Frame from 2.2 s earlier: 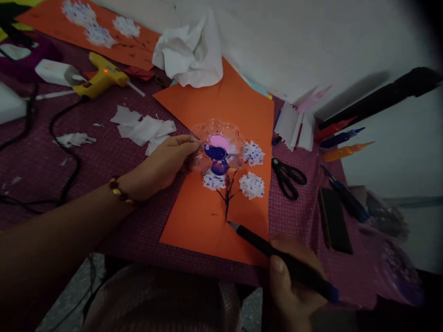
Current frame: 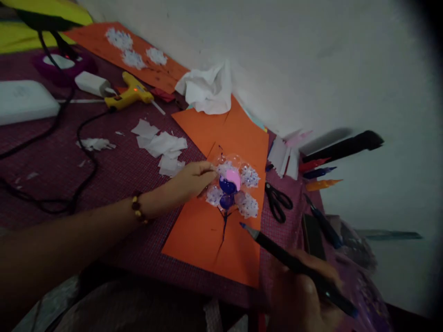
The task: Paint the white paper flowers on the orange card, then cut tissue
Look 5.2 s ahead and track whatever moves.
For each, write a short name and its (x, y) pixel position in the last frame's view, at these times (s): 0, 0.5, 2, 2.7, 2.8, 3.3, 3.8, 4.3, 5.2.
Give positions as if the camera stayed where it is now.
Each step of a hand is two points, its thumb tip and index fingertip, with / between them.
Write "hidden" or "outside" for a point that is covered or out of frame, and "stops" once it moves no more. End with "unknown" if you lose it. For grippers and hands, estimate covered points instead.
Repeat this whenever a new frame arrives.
clear flower-shaped paint palette: (230, 183) (236, 190) (232, 183) (231, 183) stops
black brush pen with blue tip: (294, 266) (273, 237) (262, 258) (263, 262) (261, 262) (258, 259) (253, 261) (248, 267) (264, 255)
left hand: (216, 175)/(214, 185) (224, 182)/(217, 194) (217, 174)/(215, 185) (218, 175)/(214, 186) (218, 175)/(215, 186) (218, 176)/(216, 187) (218, 176)/(214, 188) stops
right hand: (300, 272)/(302, 264) (271, 239)/(275, 231) (265, 257)/(264, 255) (268, 260)/(266, 260) (263, 261)/(263, 260) (262, 258)/(261, 257) (260, 261)/(257, 257) (256, 264)/(253, 259) (271, 256)/(267, 254)

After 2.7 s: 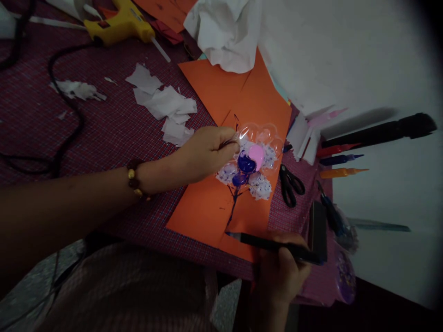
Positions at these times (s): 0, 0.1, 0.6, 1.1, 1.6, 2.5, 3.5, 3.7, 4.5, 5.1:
clear flower-shaped paint palette: (252, 159) (252, 159) (252, 159) (252, 160) (253, 161) (253, 163) (254, 166) (253, 167) (250, 172) (249, 176)
black brush pen with blue tip: (273, 245) (270, 244) (267, 242) (262, 243) (257, 249) (275, 239) (272, 236) (262, 242) (270, 238) (272, 243)
left hand: (236, 148)/(230, 160) (236, 148)/(231, 160) (236, 148)/(233, 161) (236, 149)/(230, 163) (236, 149)/(229, 163) (236, 150)/(229, 164) (237, 154)/(229, 166) (237, 154)/(229, 167) (235, 158)/(230, 170) (239, 165)/(234, 174)
right hand: (279, 245)/(277, 244) (274, 244)/(273, 243) (273, 242)/(271, 240) (270, 244)/(267, 240) (266, 246)/(262, 241) (283, 241)/(279, 238) (276, 238)/(275, 232) (265, 246)/(262, 241) (274, 239)/(270, 234) (275, 242)/(270, 238)

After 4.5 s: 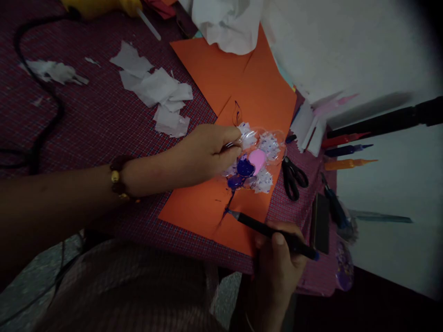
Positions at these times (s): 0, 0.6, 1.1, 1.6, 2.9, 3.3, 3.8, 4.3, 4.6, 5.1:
clear flower-shaped paint palette: (251, 163) (249, 168) (249, 170) (249, 170) (253, 166) (249, 169) (252, 177) (251, 177) (247, 169) (248, 129)
black brush pen with blue tip: (271, 233) (273, 238) (272, 237) (266, 238) (301, 193) (308, 190) (298, 194) (299, 203) (313, 201) (295, 208)
left hand: (235, 149)/(228, 162) (238, 157)/(233, 166) (237, 158)/(230, 169) (236, 159)/(231, 170) (242, 154)/(228, 164) (240, 156)/(230, 168) (242, 165)/(231, 176) (246, 167)/(233, 176) (239, 155)/(233, 155) (233, 122)/(223, 127)
right hand: (276, 234)/(272, 229) (277, 237)/(271, 233) (276, 235)/(271, 233) (270, 236)/(263, 233) (309, 193)/(305, 189) (316, 188)/(310, 186) (294, 190)/(295, 192) (288, 197)/(293, 200) (310, 196)/(313, 196) (293, 203)/(293, 206)

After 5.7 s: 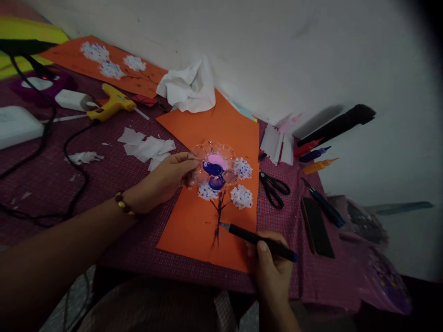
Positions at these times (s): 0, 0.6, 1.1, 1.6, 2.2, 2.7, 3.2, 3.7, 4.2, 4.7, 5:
clear flower-shaped paint palette: (215, 166) (215, 167) (215, 168) (215, 168) (215, 167) (196, 140) (201, 141) (186, 123) (196, 136) (197, 128) (197, 128)
black brush pen with blue tip: (258, 241) (258, 246) (249, 253) (244, 266) (246, 256) (265, 231) (279, 228) (279, 214) (280, 168) (270, 164) (267, 170)
left hand: (202, 165)/(197, 169) (201, 166)/(196, 170) (201, 166)/(198, 170) (201, 166)/(198, 170) (202, 164)/(196, 170) (184, 138)/(178, 149) (180, 135)/(184, 152) (176, 134)/(178, 145) (192, 160)/(188, 157) (199, 150)/(196, 152) (197, 147)/(194, 149)
right hand: (258, 240)/(258, 237) (259, 246)/(257, 244) (249, 254)/(250, 251) (248, 261)/(246, 259) (252, 248)/(250, 250) (275, 235)/(265, 227) (302, 236)/(290, 233) (291, 239)/(289, 227) (298, 160)/(287, 163) (276, 162)/(274, 164) (272, 165)/(268, 168)

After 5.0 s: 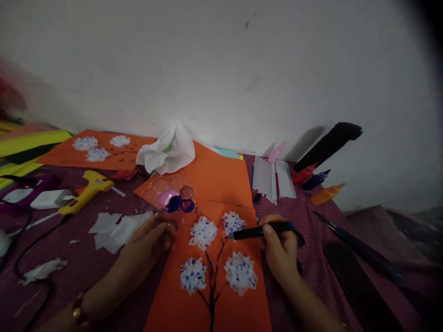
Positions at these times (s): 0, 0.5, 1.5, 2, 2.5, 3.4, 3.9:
clear flower-shaped paint palette: (170, 199) (171, 201) (173, 202) (174, 204) (175, 203) (181, 207) (166, 200)
black brush pen with blue tip: (260, 231) (269, 270) (266, 290) (267, 297) (269, 285) (272, 266) (282, 258)
left hand: (171, 223)/(171, 223) (171, 225)/(172, 226) (170, 225)/(172, 228) (172, 227)/(171, 228) (171, 227)/(171, 228) (172, 233)/(174, 233) (158, 228)/(154, 227)
right hand: (263, 224)/(261, 227) (271, 266)/(267, 260) (265, 283)/(262, 287) (268, 287)/(265, 293) unknown

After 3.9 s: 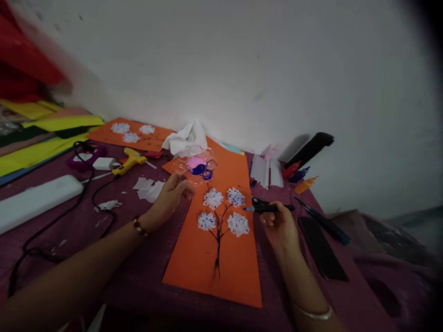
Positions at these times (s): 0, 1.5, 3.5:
clear flower-shaped paint palette: (197, 166) (184, 168) (187, 175)
black brush pen with blue tip: (268, 208) (269, 262) (272, 196)
left hand: (191, 182)/(187, 183) (183, 188)/(177, 188) (186, 193)/(181, 195)
right hand: (277, 203)/(273, 207) (277, 271)/(270, 255) (275, 193)/(272, 195)

